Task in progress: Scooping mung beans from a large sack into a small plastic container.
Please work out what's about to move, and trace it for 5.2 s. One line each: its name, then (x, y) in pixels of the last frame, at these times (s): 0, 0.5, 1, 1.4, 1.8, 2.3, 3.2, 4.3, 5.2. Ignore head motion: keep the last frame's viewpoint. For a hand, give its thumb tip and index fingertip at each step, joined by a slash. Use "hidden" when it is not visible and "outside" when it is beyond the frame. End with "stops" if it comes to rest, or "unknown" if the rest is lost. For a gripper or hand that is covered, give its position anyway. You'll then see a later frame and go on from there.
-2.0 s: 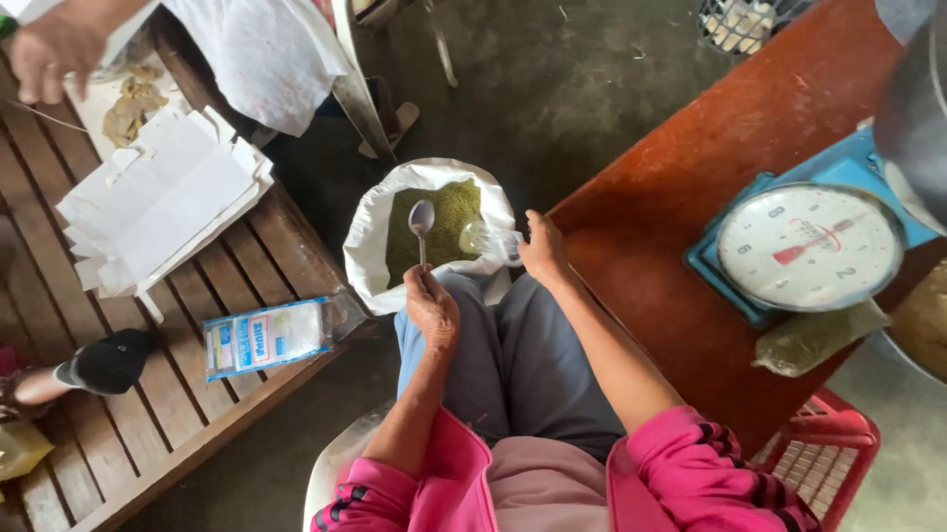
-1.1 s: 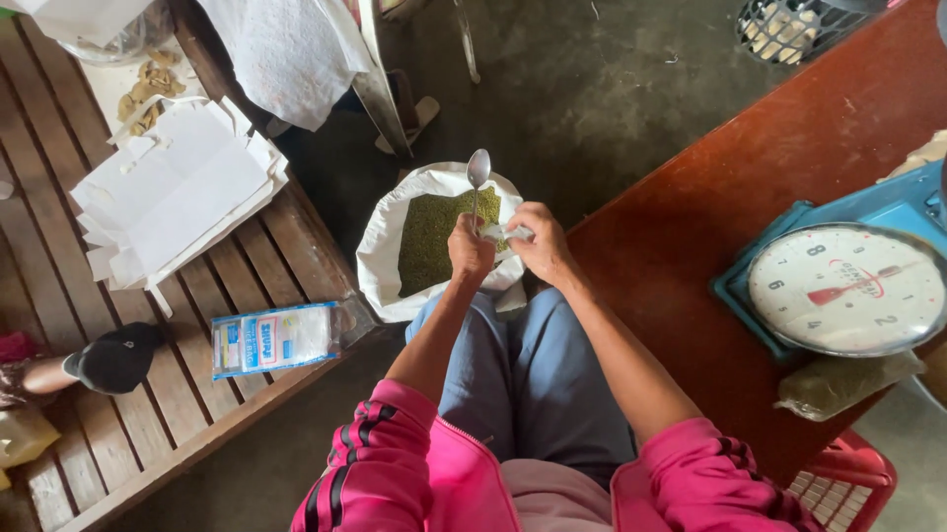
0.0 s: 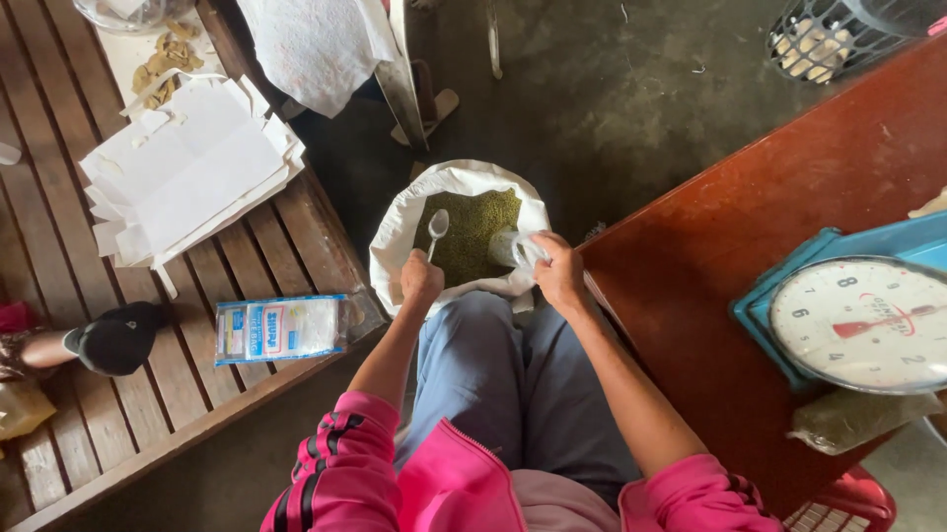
metal spoon: (434, 238) (435, 221) (430, 219) (426, 217) (427, 223) (447, 228) (442, 241) (451, 247) (451, 244)
small clear plastic bag: (513, 248) (509, 242) (518, 244) (513, 242) (512, 241) (512, 234) (505, 208) (501, 197) (505, 207)
left hand: (426, 267)/(425, 262) (438, 252)/(430, 245) (424, 227)/(423, 224) (421, 240)/(416, 231) (428, 248)/(421, 245) (428, 239)/(432, 239) (419, 258)/(424, 255) (430, 257)/(428, 258) (427, 256)/(432, 256)
right hand: (537, 261)/(530, 236) (529, 254)/(518, 228) (544, 261)/(534, 235) (537, 255)/(528, 229) (537, 254)/(526, 227) (529, 245)/(517, 215) (524, 212)/(515, 182) (522, 197)/(515, 165) (531, 208)/(507, 182)

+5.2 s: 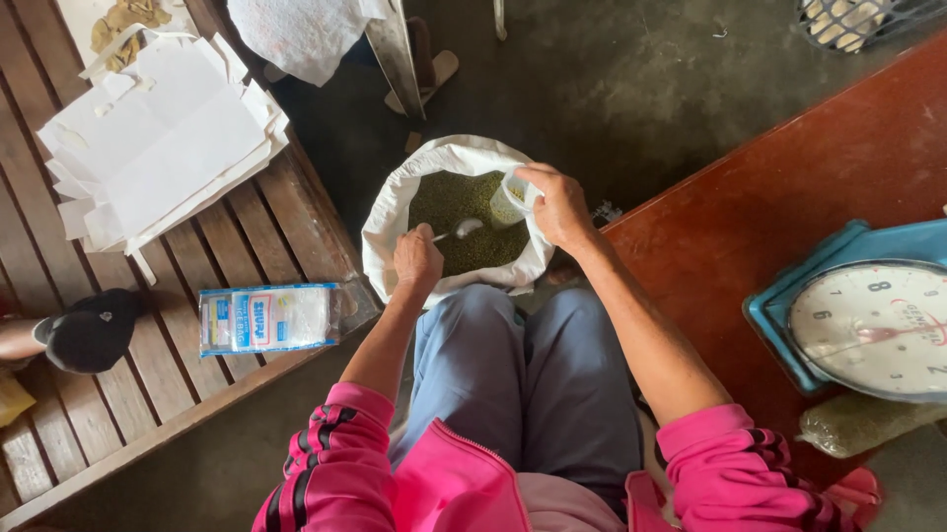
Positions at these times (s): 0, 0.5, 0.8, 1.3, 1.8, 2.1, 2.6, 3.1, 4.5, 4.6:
metal spoon: (450, 233) (449, 255) (453, 239) (444, 233) (438, 219) (441, 216) (444, 220) (445, 243) (453, 255) (457, 262)
left hand: (424, 247)/(430, 246) (432, 256)/(439, 257) (427, 248)/(433, 248) (420, 245)/(423, 243) (415, 235)/(420, 231) (418, 235)/(424, 230) (416, 239)/(426, 234) (429, 252)/(433, 252) (436, 260)/(441, 262) (441, 264)/(448, 265)

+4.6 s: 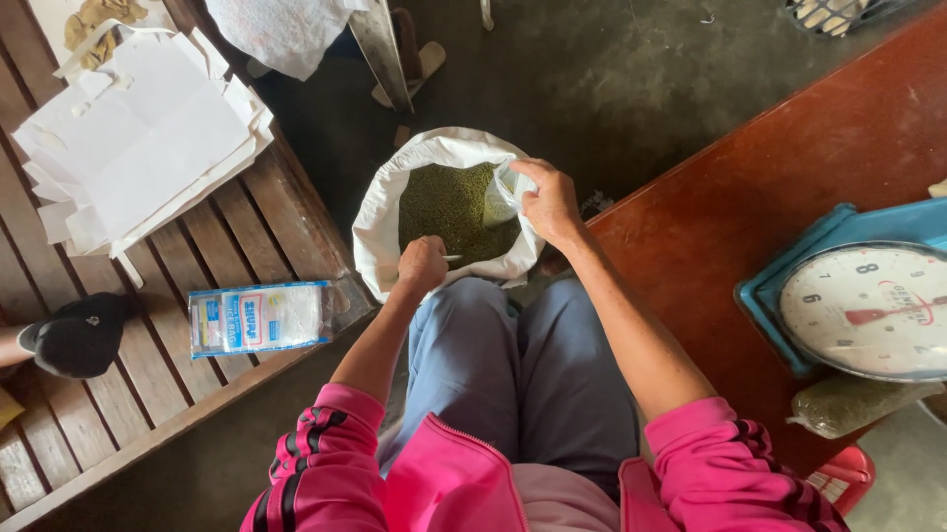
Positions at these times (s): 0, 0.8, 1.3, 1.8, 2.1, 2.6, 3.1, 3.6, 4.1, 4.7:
metal spoon: (451, 257) (428, 235) (424, 213) (459, 200) (476, 195) (447, 217) (423, 235) (427, 228) (432, 221) (443, 243)
small clear plastic bag: (503, 194) (494, 207) (490, 209) (487, 212) (489, 207) (494, 201) (494, 201) (495, 202) (501, 189) (503, 189)
left hand: (435, 259)/(442, 260) (394, 237)/(404, 236) (384, 211)/(394, 210) (427, 185)/(432, 188) (458, 183)/(461, 188) (445, 172)/(456, 169) (403, 230)/(405, 231) (429, 242)/(433, 247) (414, 240)/(413, 236) (429, 248)/(429, 245)
right hand: (526, 197)/(508, 165) (512, 209)/(490, 182) (498, 212)/(478, 184) (500, 209)/(478, 183) (502, 205)/(485, 173) (509, 198)/(507, 165) (511, 200)/(503, 166) (514, 195)/(505, 165) (519, 192)/(510, 155) (521, 194)/(512, 158)

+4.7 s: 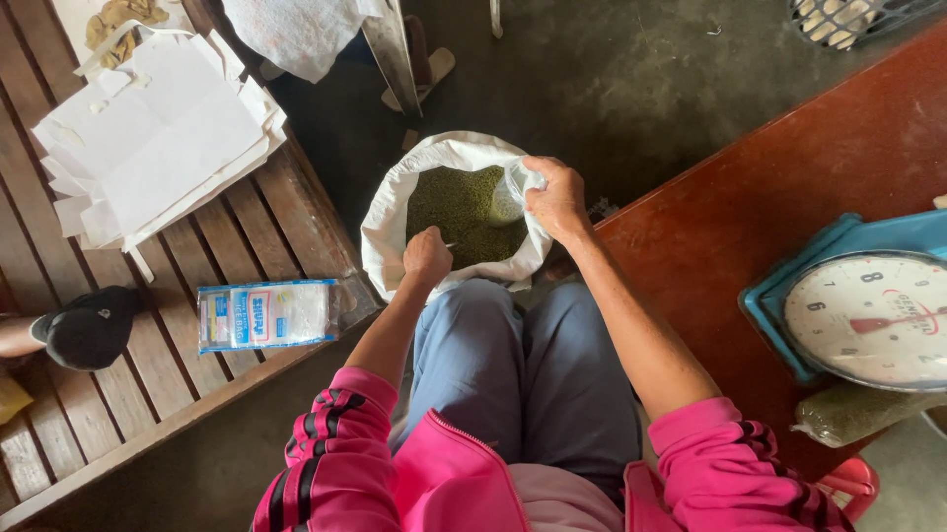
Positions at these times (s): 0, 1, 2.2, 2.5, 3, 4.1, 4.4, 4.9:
metal spoon: (450, 245) (438, 232) (480, 199) (467, 195) (445, 188) (449, 227) stops
small clear plastic bag: (512, 192) (505, 212) (495, 214) (508, 216) (505, 206) (510, 197) (511, 198) (519, 189)
left hand: (436, 249)/(436, 246) (401, 233)/(410, 232) (465, 183)/(464, 187) (491, 189)/(501, 190) (411, 192)/(410, 186) (428, 238)/(428, 235) stops
right hand: (529, 197)/(521, 162) (519, 215)/(499, 187) (508, 210)/(494, 182) (518, 205)/(516, 173) (525, 199)/(519, 173) (531, 194)/(527, 163) (531, 193)/(526, 164) (545, 184)/(543, 156)

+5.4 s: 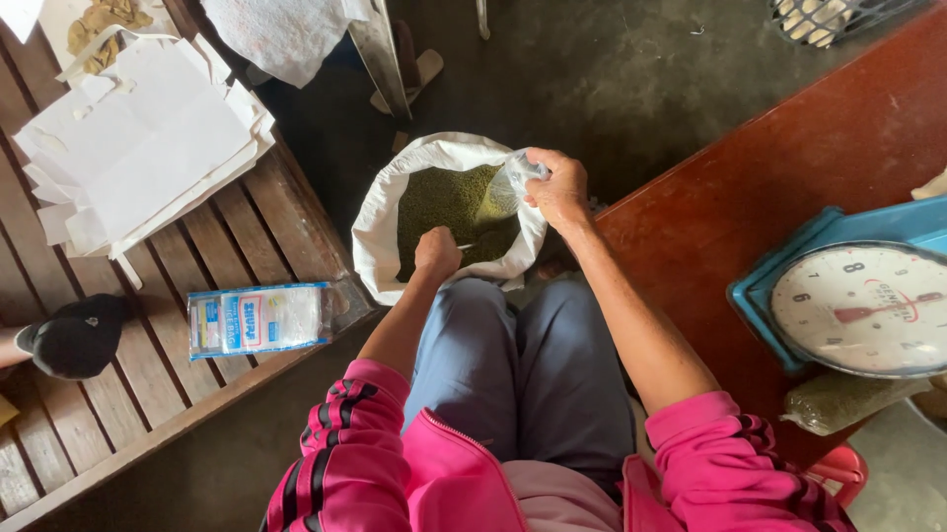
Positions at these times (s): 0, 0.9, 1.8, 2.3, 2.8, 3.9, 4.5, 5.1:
metal spoon: (463, 247) (431, 238) (460, 202) (454, 193) (448, 184) (431, 247) (435, 247) (440, 247)
small clear plastic bag: (507, 188) (497, 213) (490, 219) (497, 215) (500, 210) (489, 216) (489, 216) (498, 211)
left hand: (448, 248)/(450, 252) (399, 235)/(404, 236) (430, 187)/(427, 192) (467, 193)/(475, 188) (412, 189)/(411, 188) (410, 240)/(411, 244) (422, 250)/(426, 257) (418, 249)/(421, 248)
right hand: (534, 183)/(530, 154) (513, 208)/(494, 180) (499, 213)/(482, 188) (508, 207)/(497, 180) (520, 208)/(510, 179) (509, 214)/(492, 185) (510, 214)/(494, 187) (519, 211)/(502, 185)

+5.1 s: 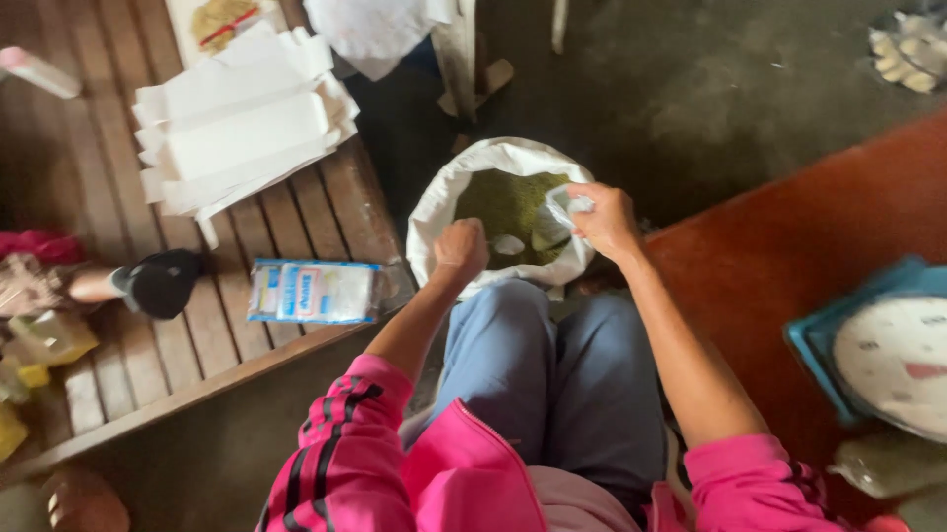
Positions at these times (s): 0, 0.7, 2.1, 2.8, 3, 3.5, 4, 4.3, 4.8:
metal spoon: (494, 244) hidden (480, 212) (543, 210) (538, 201) (519, 174) (501, 232) (499, 214) (495, 217)
left hand: (473, 243)/(476, 242) (474, 249)/(476, 247) (448, 204)/(456, 204) (529, 187)/(530, 190) (544, 189)/(547, 191) (483, 171)/(485, 173) (476, 229)/(479, 228) stops
right hand: (579, 217)/(565, 190) (580, 216)/(566, 190) (571, 223)/(548, 196) (568, 214)/(550, 182) (567, 209)/(558, 178) (576, 208)/(574, 180) (586, 214)/(577, 184) (583, 214)/(573, 183) (582, 200)/(573, 167)

